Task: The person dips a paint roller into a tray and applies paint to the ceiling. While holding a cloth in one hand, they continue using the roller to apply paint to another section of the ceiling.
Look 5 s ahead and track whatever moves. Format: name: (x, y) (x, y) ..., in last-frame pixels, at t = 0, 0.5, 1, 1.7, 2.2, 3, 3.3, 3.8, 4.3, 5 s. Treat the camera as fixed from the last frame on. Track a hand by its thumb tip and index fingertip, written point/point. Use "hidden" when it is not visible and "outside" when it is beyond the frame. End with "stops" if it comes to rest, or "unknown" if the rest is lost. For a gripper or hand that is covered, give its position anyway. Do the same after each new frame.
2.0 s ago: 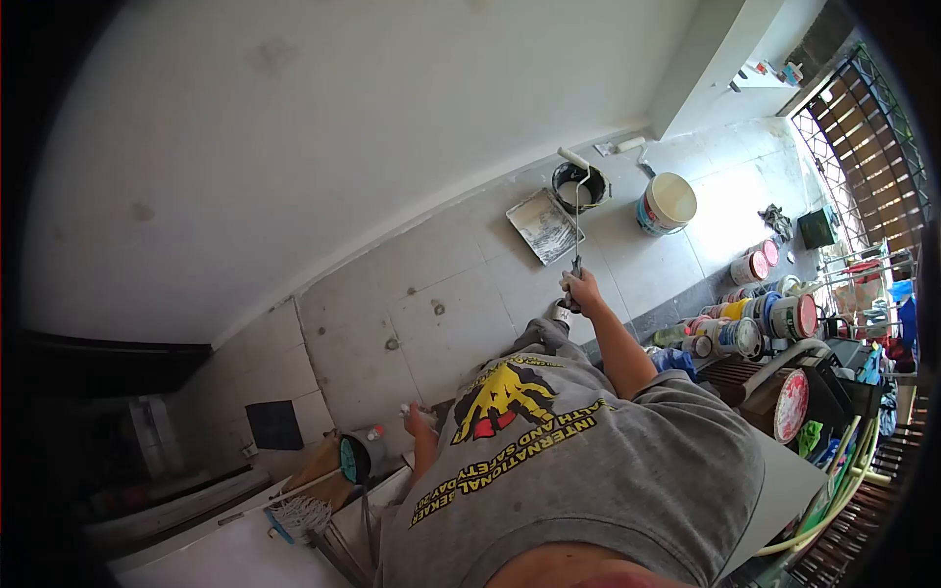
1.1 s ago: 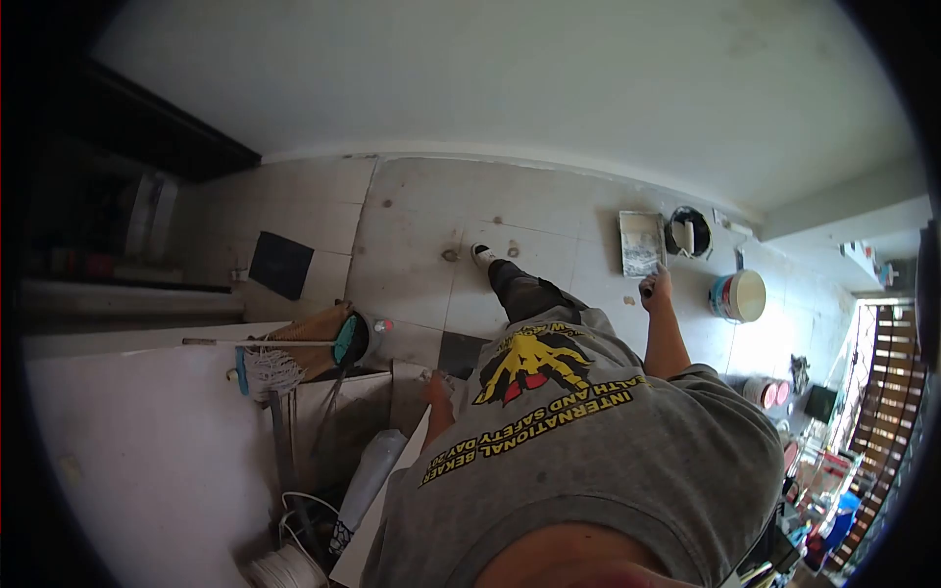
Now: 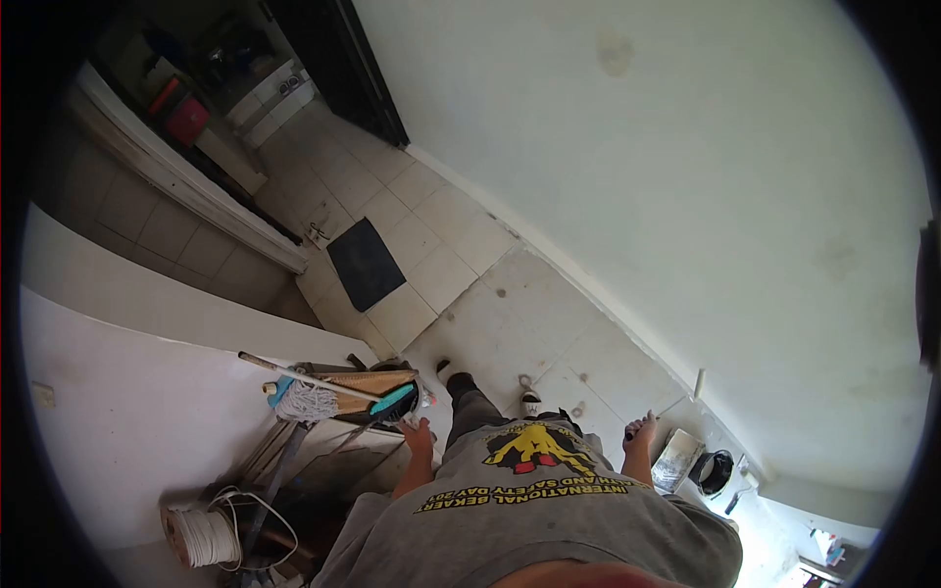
long-handled paint roller: (669, 407) (545, 262) (438, 124) (387, 52) (365, 30) outside outside outside (385, 20) (387, 78)
white cloth and small plastic cup: (415, 423) (342, 336) (334, 312) (319, 200) (317, 140) (322, 127) (326, 130) (338, 126) (324, 135) (330, 138)
left hand: (425, 420)/(404, 417) (352, 334)/(342, 329) (341, 309)/(333, 309) (309, 199)/(295, 204) (326, 133)/(320, 130) (326, 122)/(323, 124) (331, 122)/(329, 127) (343, 122)/(343, 119) (329, 131)/(330, 133) (333, 136)/(334, 137)
right hand: (652, 411)/(646, 420) (527, 298)/(532, 310) (429, 185)/(436, 194) (390, 94)/(397, 100) (337, 80)/(350, 87) (318, 9)/(322, 15) (337, 38)/(337, 45) (336, 23)/(337, 28) (342, 80)/(342, 87) (333, 133)/(338, 140)

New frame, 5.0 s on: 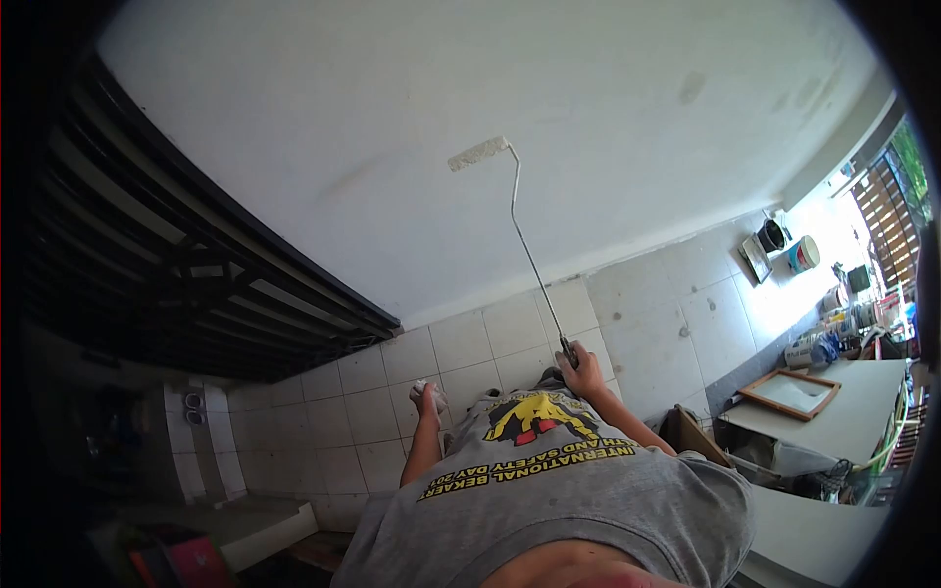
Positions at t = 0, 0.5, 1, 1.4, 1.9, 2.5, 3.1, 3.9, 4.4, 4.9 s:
long-handled paint roller: (522, 240) (583, 232) (586, 235) (584, 216) (589, 196) (583, 190) (594, 199) (590, 182) (583, 190) (582, 195)
white cloth and small plastic cup: (425, 391) (427, 396) (428, 393) (429, 399) (446, 382) (492, 394) (522, 393) (515, 390) (522, 388) (517, 381)
left hand: (430, 384)/(424, 384) (433, 387)/(428, 387) (434, 384)/(430, 384) (435, 389)/(432, 389) (455, 375)/(448, 374) (503, 385)/(480, 388) (530, 383)/(511, 386) (529, 382)/(502, 383) (533, 380)/(508, 381) (530, 372)/(505, 374)
right hand: (559, 356)/(569, 354) (580, 344)/(586, 352) (577, 336)/(583, 346) (588, 313)/(596, 323) (610, 284)/(608, 298) (617, 273)/(616, 281) (633, 274)/(637, 285) (624, 270)/(627, 279) (619, 276)/(620, 285) (617, 276)/(619, 283)

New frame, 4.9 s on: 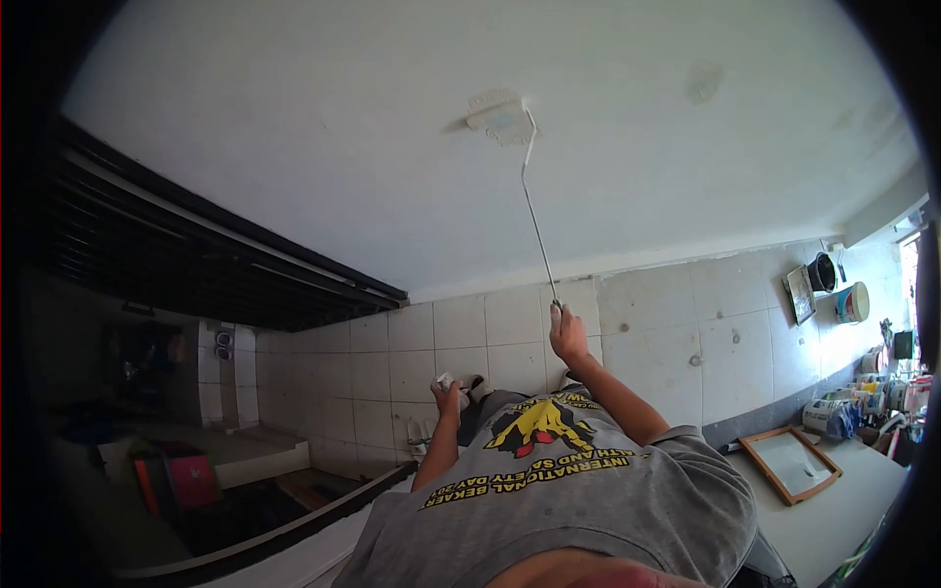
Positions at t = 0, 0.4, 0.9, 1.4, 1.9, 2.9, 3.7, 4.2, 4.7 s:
long-handled paint roller: (531, 210) (540, 228) (527, 200) (543, 234) (526, 203) (519, 171) (527, 184) (525, 188) (530, 214)
white cloth and small plastic cup: (447, 385) (434, 376) (430, 360) (417, 364) (424, 360) (424, 363) (429, 357) (429, 355) (438, 332)
left hand: (459, 381)/(441, 375) (445, 374)/(427, 366) (440, 361)/(425, 351) (428, 364)/(413, 355) (434, 361)/(419, 350) (434, 363)/(418, 352) (438, 358)/(423, 347) (438, 356)/(424, 345) (447, 330)/(437, 317)
right hand: (553, 308)/(559, 315) (559, 317)/(565, 324) (541, 305)/(547, 314) (557, 321)/(563, 329) (542, 302)/(548, 311) (521, 287)/(524, 296) (536, 299)/(537, 309) (535, 301)/(538, 313) (542, 314)/(544, 326)

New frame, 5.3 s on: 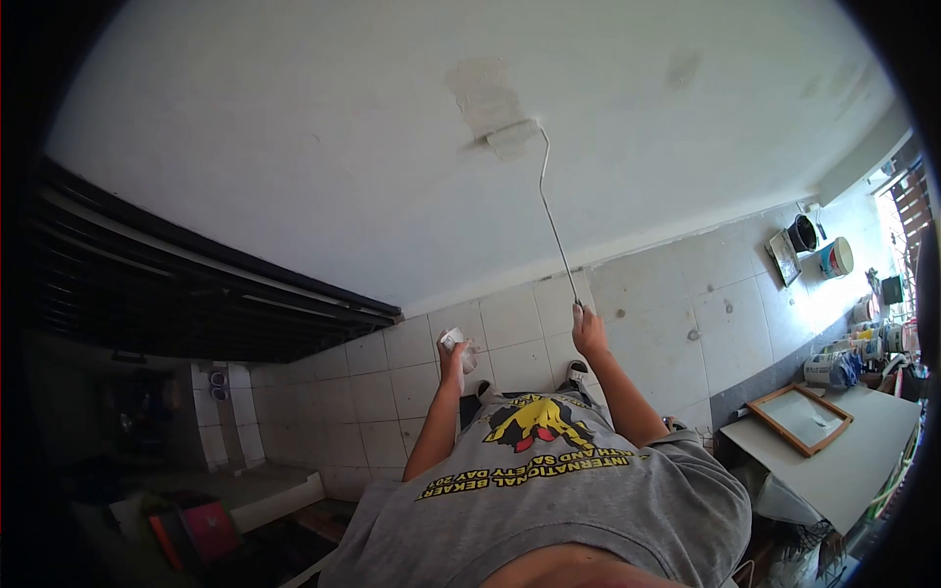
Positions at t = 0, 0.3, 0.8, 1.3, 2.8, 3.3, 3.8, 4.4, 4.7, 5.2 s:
long-handled paint roller: (550, 218) (554, 238) (514, 169) (539, 229) (410, 191) (410, 197) (407, 205) stops
white cloth and small plastic cup: (456, 345) (454, 348) (453, 347) (443, 357) (412, 368) (384, 369) (380, 366) (381, 372) stops
left hand: (465, 342)/(450, 330) (464, 344)/(449, 333) (461, 343)/(449, 332) (451, 352)/(438, 343) (416, 365)/(408, 358) (390, 366)/(383, 359) (387, 362)/(380, 354) (387, 369)/(380, 360) stops
right hand: (577, 307)/(581, 316) (576, 321)/(582, 330) (560, 274)/(567, 282) (566, 314)/(572, 322) (473, 293)/(486, 301) (458, 301)/(468, 307) (448, 309)/(460, 317) stops

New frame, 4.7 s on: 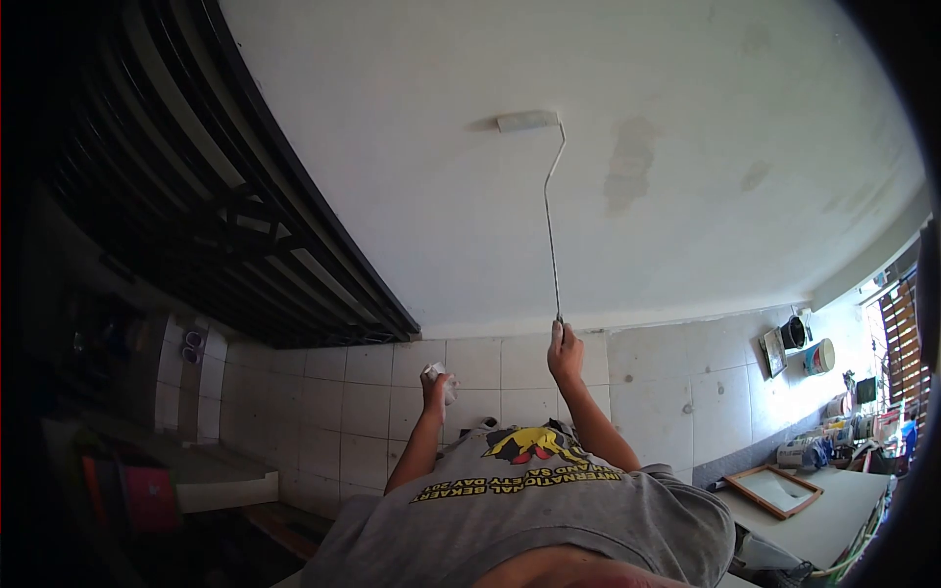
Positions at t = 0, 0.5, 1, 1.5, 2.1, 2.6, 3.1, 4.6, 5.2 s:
long-handled paint roller: (548, 222) (549, 218) (546, 215) (546, 218) (642, 222) (662, 230) (662, 205) (628, 256) (626, 263)
white cloth and small plastic cup: (438, 378) (434, 381) (448, 377) (463, 371) (530, 358) (608, 322) (656, 303) (544, 309) (530, 306)
left hand: (450, 375)/(436, 366) (443, 378)/(430, 369) (459, 374)/(447, 364) (475, 368)/(461, 359) (540, 353)/(530, 348) (618, 319)/(607, 305) (667, 295)/(661, 290) (553, 300)/(552, 299) (538, 296)/(537, 294)
right hand: (557, 324)/(560, 338) (559, 319)/(562, 333) (566, 319)/(570, 330) (567, 318)/(571, 328) (651, 323)/(645, 337) (679, 330)/(673, 342) (682, 309)/(678, 320) (627, 341)/(622, 350) (628, 343)/(623, 348)

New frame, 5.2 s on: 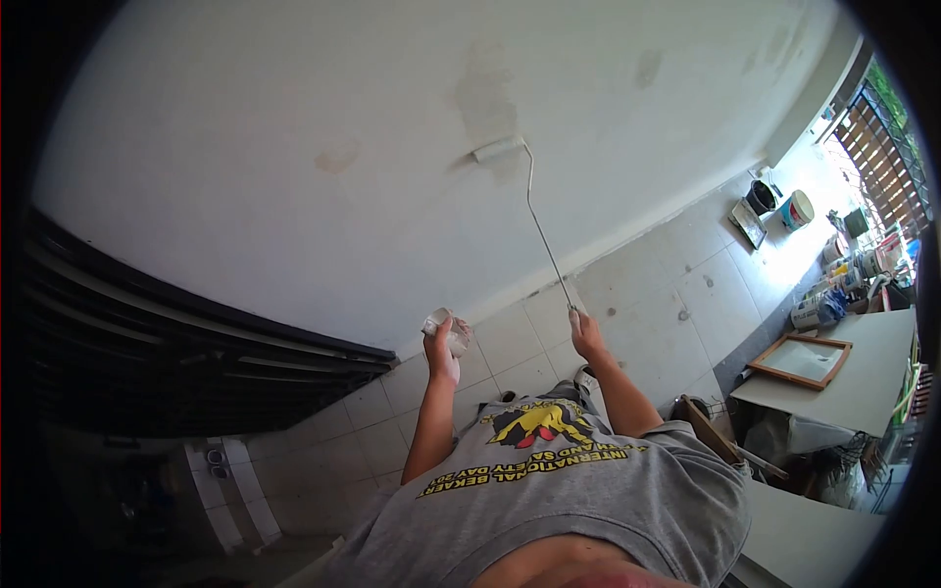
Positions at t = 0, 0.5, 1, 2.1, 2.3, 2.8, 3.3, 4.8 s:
long-handled paint roller: (538, 228) (533, 174) (537, 183) (534, 226) (535, 239) (534, 204) (540, 169) (548, 180)
white cloth and small plastic cup: (445, 329) (451, 327) (439, 337) (452, 330) (447, 335) (456, 337) (453, 343) (532, 424)
left hand: (448, 317)/(450, 312) (454, 317)/(456, 310) (440, 324)/(442, 319) (454, 320)/(457, 315) (449, 325)/(451, 320) (458, 325)/(460, 320) (454, 332)/(456, 326) (528, 415)/(521, 406)
right hand: (573, 310)/(572, 314) (562, 272)/(562, 278) (564, 281)/(562, 289) (565, 309)/(565, 315) (566, 322)/(566, 330) (560, 294)/(559, 302) (563, 271)/(560, 286) (583, 273)/(579, 285)

